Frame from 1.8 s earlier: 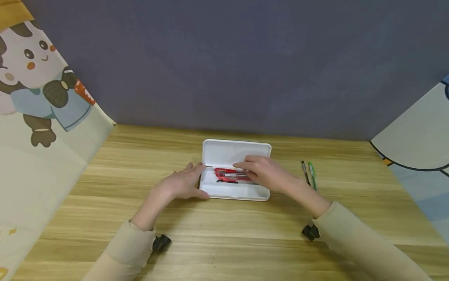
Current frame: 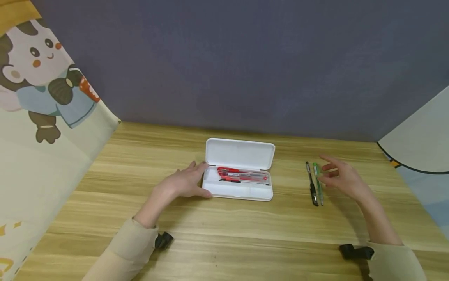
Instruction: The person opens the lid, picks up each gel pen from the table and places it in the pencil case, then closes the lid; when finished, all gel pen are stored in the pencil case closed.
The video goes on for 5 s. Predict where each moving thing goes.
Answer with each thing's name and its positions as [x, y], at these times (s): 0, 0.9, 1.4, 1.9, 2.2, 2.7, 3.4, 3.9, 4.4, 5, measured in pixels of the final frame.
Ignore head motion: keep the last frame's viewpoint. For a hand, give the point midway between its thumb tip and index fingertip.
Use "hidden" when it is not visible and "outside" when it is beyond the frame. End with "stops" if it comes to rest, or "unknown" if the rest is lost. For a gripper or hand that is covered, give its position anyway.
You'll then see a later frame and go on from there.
green gel pen: [319, 184] [321, 186] [321, 176] [310, 159] [292, 152] [255, 160] [244, 176] [244, 181] stops
right hand: [321, 167] [324, 179] [324, 167] [314, 152] [295, 146] [252, 155] [238, 174] [244, 175] [268, 163] [301, 161]

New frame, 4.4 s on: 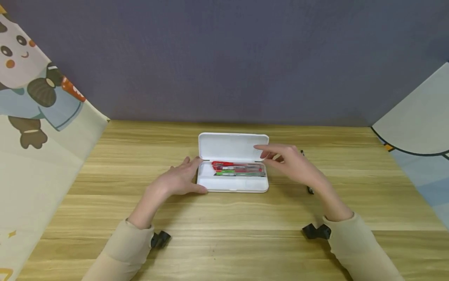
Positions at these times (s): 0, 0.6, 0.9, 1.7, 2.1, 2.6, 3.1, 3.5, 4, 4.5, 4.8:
black gel pen: [307, 173] [307, 173] [307, 173] [307, 173] [307, 174] [309, 171] [308, 160] [301, 152] [268, 144] [243, 154] [236, 165]
right hand: [262, 155] [295, 151] [302, 154] [307, 161] [306, 163] [310, 162] [308, 152] [302, 145] [270, 142] [242, 155] [236, 167]

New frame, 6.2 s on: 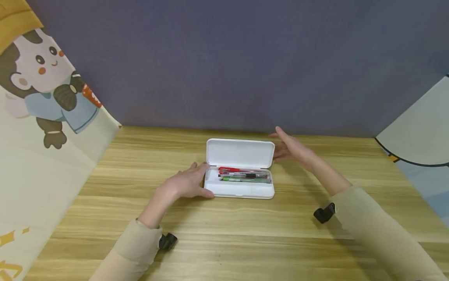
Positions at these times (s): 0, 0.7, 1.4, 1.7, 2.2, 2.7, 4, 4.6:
white plastic pencil case: [239, 170] [240, 169] [242, 171] [241, 176] stops
right hand: [276, 132] [261, 144] [265, 152] [264, 161] [261, 176] [260, 183] [260, 185] unknown

